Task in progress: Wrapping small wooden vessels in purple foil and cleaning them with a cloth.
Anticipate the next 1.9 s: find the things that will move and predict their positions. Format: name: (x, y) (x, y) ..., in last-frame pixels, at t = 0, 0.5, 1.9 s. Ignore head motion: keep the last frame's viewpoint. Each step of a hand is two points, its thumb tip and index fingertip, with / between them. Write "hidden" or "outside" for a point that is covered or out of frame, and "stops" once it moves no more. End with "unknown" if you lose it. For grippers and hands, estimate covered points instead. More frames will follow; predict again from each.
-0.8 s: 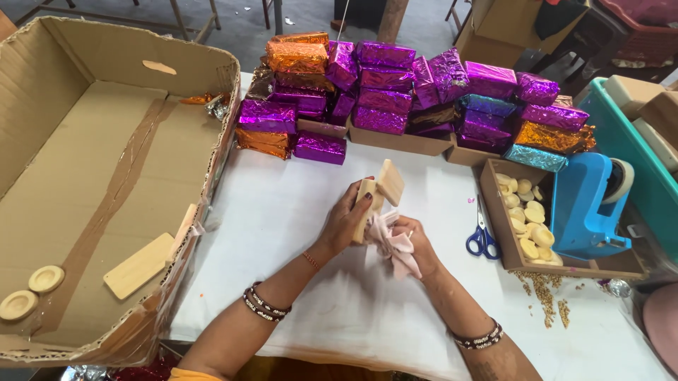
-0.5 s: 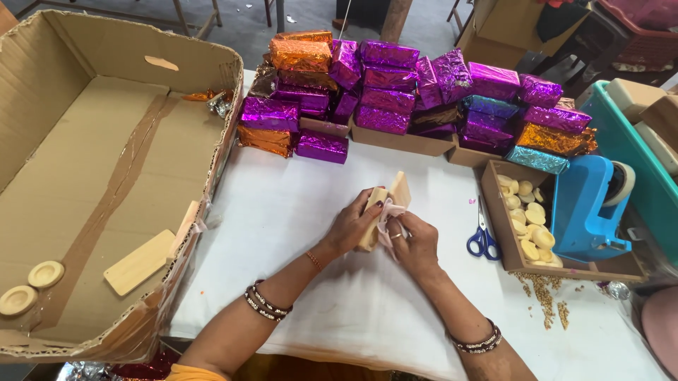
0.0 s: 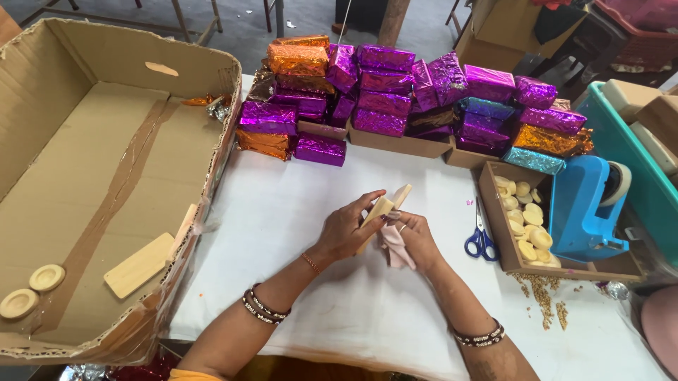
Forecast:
small wooden box with swivel lid: (378, 216) (359, 197) (371, 206)
pale pink cloth: (395, 243) (414, 218) (407, 169)
left hand: (382, 220)/(382, 191) (350, 181)/(359, 175) (384, 223)/(371, 177)
right hand: (388, 222)/(379, 223) (411, 212)/(401, 202) (387, 223)/(389, 210)

